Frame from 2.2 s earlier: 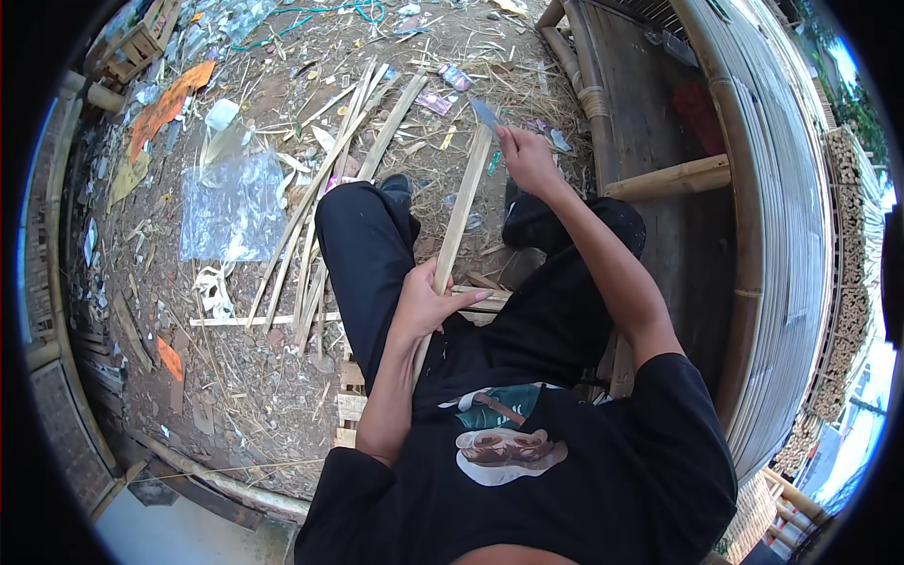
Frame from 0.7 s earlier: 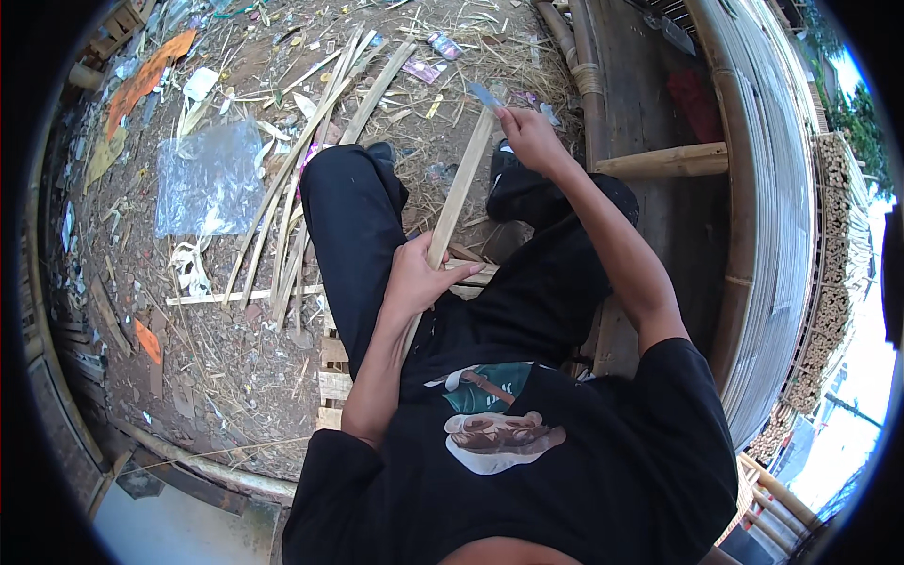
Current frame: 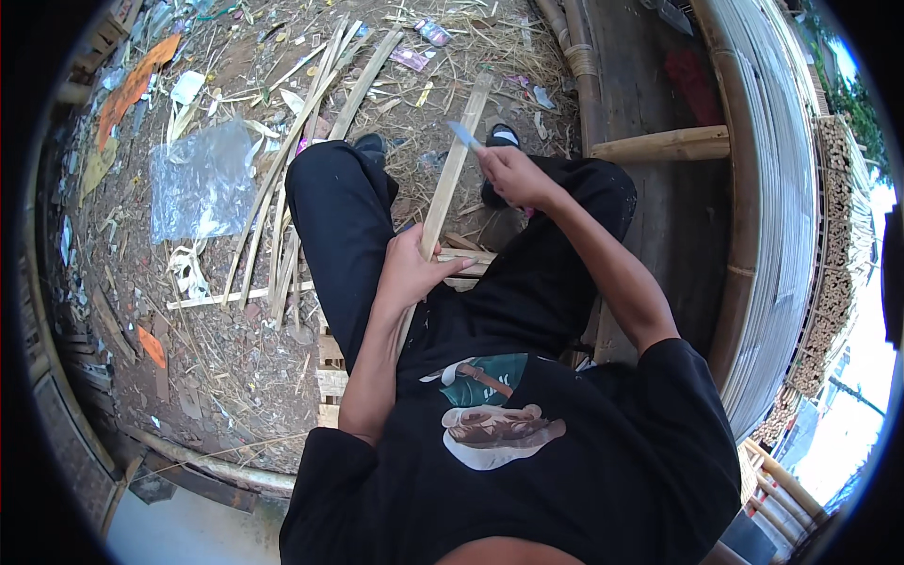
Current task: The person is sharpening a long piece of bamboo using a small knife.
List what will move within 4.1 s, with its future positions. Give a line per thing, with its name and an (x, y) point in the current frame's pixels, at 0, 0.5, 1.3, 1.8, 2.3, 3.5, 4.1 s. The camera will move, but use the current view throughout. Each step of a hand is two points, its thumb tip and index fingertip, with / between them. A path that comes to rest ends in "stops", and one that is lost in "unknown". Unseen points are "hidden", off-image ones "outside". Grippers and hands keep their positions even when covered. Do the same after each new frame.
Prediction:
small knife with pink handle: (470, 141) (482, 85) (480, 92) (491, 108) (485, 99) (481, 134) (470, 126)
right hand: (477, 147)/(491, 176) (493, 90)/(499, 107) (488, 96)/(498, 114) (494, 113)/(505, 139) (490, 112)/(497, 133) (488, 136)/(497, 162) (477, 130)/(488, 160)

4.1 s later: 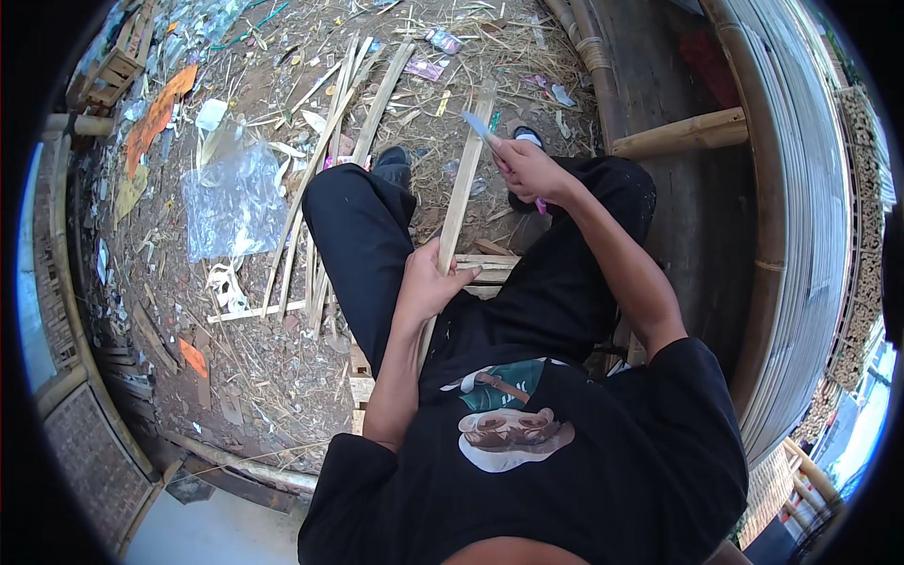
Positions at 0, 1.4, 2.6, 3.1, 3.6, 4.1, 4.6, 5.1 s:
small knife with pink handle: (484, 133) (547, 68) (479, 116) (502, 82) (490, 115) (521, 86) (520, 74) (507, 108)
long flat bamboo strip: (453, 223) (466, 174) (459, 176) (465, 182) (466, 176) (483, 164) (479, 169) (475, 171)
left hand: (479, 268)/(455, 261) (432, 281)/(421, 305) (444, 278)/(427, 294) (449, 278)/(434, 294) (456, 279)/(441, 294) (459, 275)/(447, 288) (460, 268)/(445, 285) (460, 269)/(447, 280)
right hand: (493, 136)/(506, 165) (550, 78)/(539, 94) (490, 119)/(493, 138) (510, 88)/(514, 96) (500, 122)/(510, 140) (525, 105)/(528, 112) (531, 85)/(539, 92) (518, 121)/(521, 126)

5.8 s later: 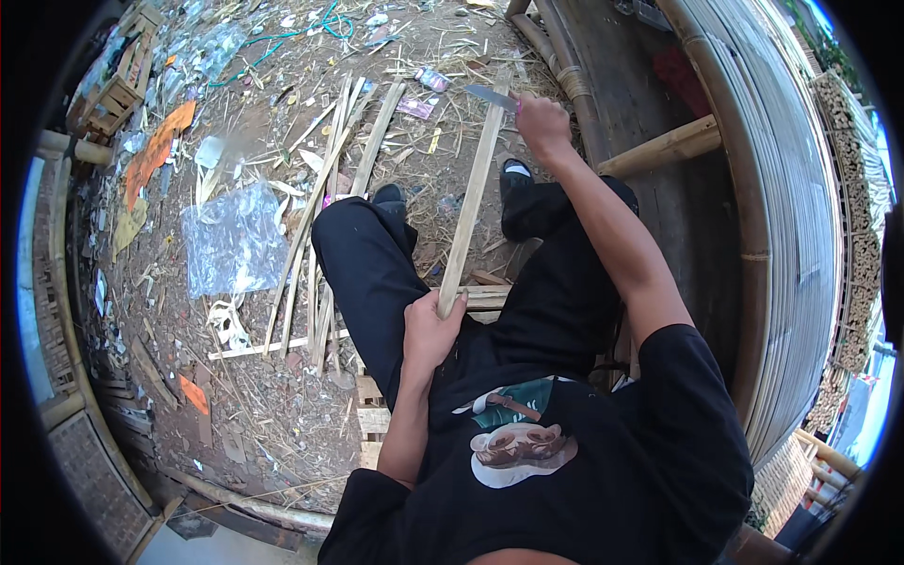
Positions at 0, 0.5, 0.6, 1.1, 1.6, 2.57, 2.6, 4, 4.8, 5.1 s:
small knife with pink handle: (503, 102) (470, 188) (473, 184) (503, 107) (501, 90) (499, 116) (489, 126) (488, 114) (468, 177) (450, 222)
long flat bamboo strip: (476, 191) (462, 199) (465, 197) (471, 210) (471, 206) (467, 219) (464, 216) (461, 219) (459, 219) (455, 209)
right hand: (519, 96)/(526, 104) (491, 179)/(495, 181) (492, 178)/(497, 180) (513, 109)/(515, 131) (510, 96)/(508, 110) (498, 120)/(505, 139) (495, 124)/(502, 143) (496, 118)/(499, 131) (472, 184)/(478, 194) (461, 224)/(466, 232)

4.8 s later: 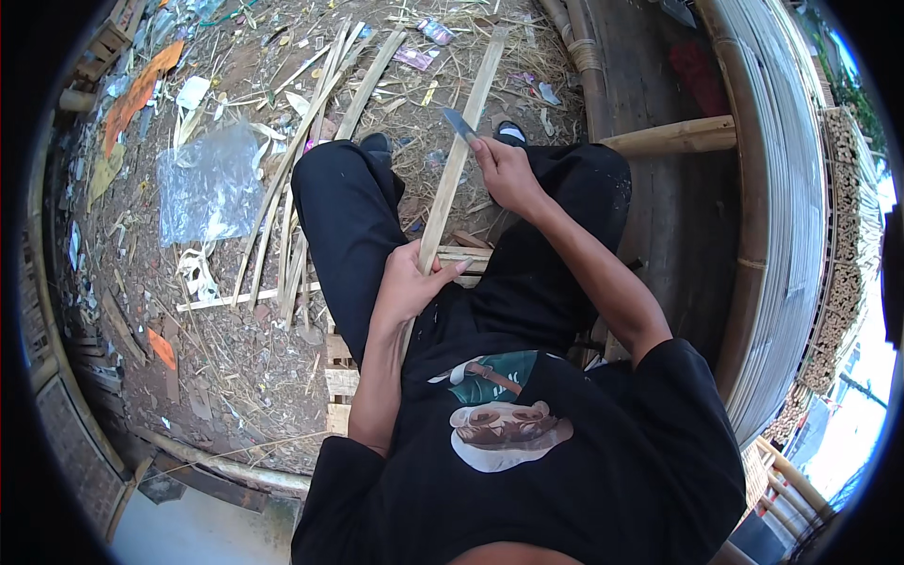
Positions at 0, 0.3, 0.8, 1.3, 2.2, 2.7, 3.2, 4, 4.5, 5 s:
small knife with pink handle: (465, 130) (440, 176) (472, 121) (471, 118) (459, 151) (459, 138) (440, 140) (433, 153) (440, 153) (434, 169)
long flat bamboo strip: (451, 174) (447, 162) (447, 174) (446, 173) (452, 175) (445, 152) stops
left hand: (463, 254)/(435, 259) (460, 258)/(433, 260) (462, 261)/(436, 260) (463, 260)/(437, 258) (454, 252)/(442, 246) (434, 231)/(441, 235) (432, 228)/(428, 232) stops
right hand: (469, 138)/(473, 150) (452, 178)/(456, 187) (480, 137)/(479, 143) (480, 126)/(482, 137) (459, 163)/(468, 174) (466, 139)/(479, 144) (452, 146)/(468, 155) (443, 160)/(455, 176) (449, 157)/(468, 171) (444, 165)/(467, 179)

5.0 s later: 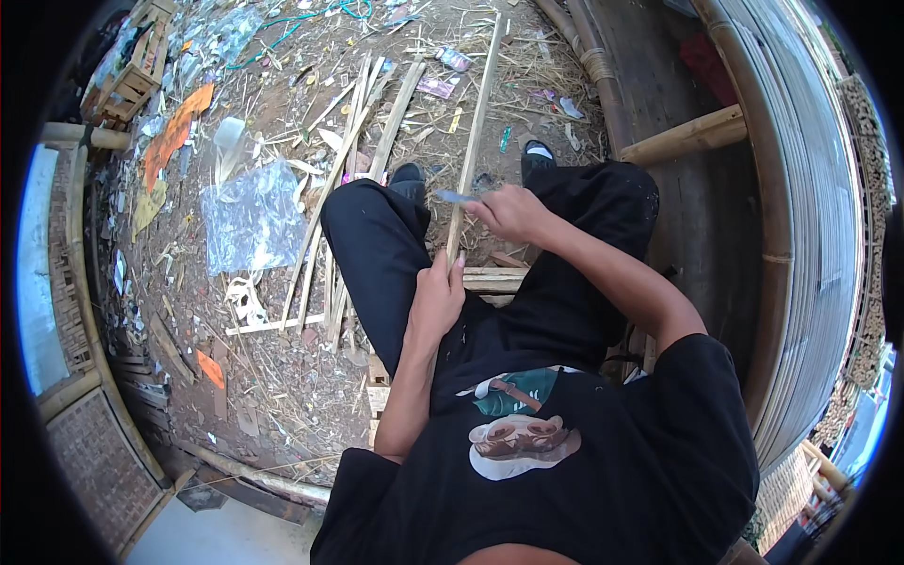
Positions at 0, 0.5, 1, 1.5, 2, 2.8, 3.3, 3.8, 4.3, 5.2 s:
small knife with pink handle: (460, 199) (458, 188) (458, 170) (459, 132) (414, 1) (455, 195) (458, 146) (463, 140) stops
long flat bamboo strip: (465, 185) (466, 181) (461, 182) (433, 158) outside (437, 171) (431, 182) (448, 186) (450, 191) (456, 193)
left hand: (461, 255)/(453, 263) (461, 256)/(453, 265) (459, 256)/(450, 264) (395, 252)/(392, 245) (224, 173)/(146, 147) (437, 220)/(444, 242) (443, 223)/(433, 246) (442, 214)/(451, 249) (430, 213)/(453, 250) (424, 208)/(459, 246)
right hand: (468, 195)/(493, 206) (468, 187)/(492, 202) (469, 172)/(498, 192) (458, 153)/(459, 114) (368, 31)/(385, 61) (440, 192)/(434, 215) (471, 143)/(473, 156) (477, 145)/(481, 155) (470, 140)/(473, 151) (475, 140)/(482, 148)

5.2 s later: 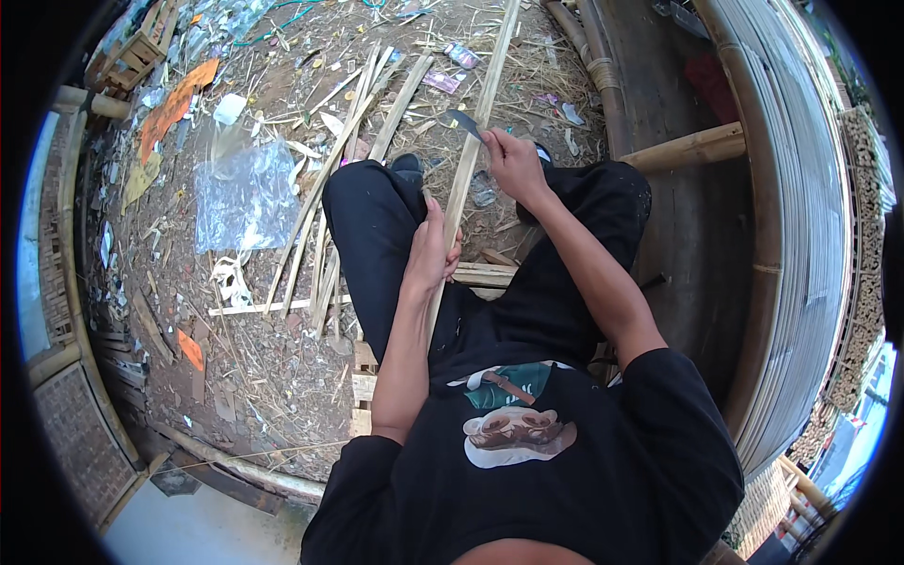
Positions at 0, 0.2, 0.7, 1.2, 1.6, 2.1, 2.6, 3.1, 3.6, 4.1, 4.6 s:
small knife with pink handle: (472, 129) (474, 131) (467, 154) (477, 129) (479, 131) (481, 148) (483, 157) (480, 146) (478, 136) (489, 150) (491, 148)
long flat bamboo strip: (460, 181) (462, 183) (453, 185) (459, 180) (459, 185) (460, 188) (460, 190) (466, 179) (476, 147) (486, 165) (481, 157)
left hand: (427, 193)/(458, 234) (432, 194)/(459, 235) (426, 189)/(456, 231) (432, 192)/(456, 234) (439, 192)/(458, 234) (443, 191)/(459, 235) (446, 194)/(459, 234) (446, 228)/(453, 251) (448, 278)/(438, 290) (454, 282)/(442, 293) (456, 278)/(444, 291)
right hand: (484, 132)/(489, 141) (484, 133)/(491, 143) (478, 162)/(481, 176) (488, 130)/(495, 139) (490, 138)/(492, 148) (491, 159)/(495, 178) (492, 166)/(492, 190) (483, 155)/(483, 179) (490, 137)/(491, 158) (496, 158)/(502, 185) (503, 149)/(511, 173)

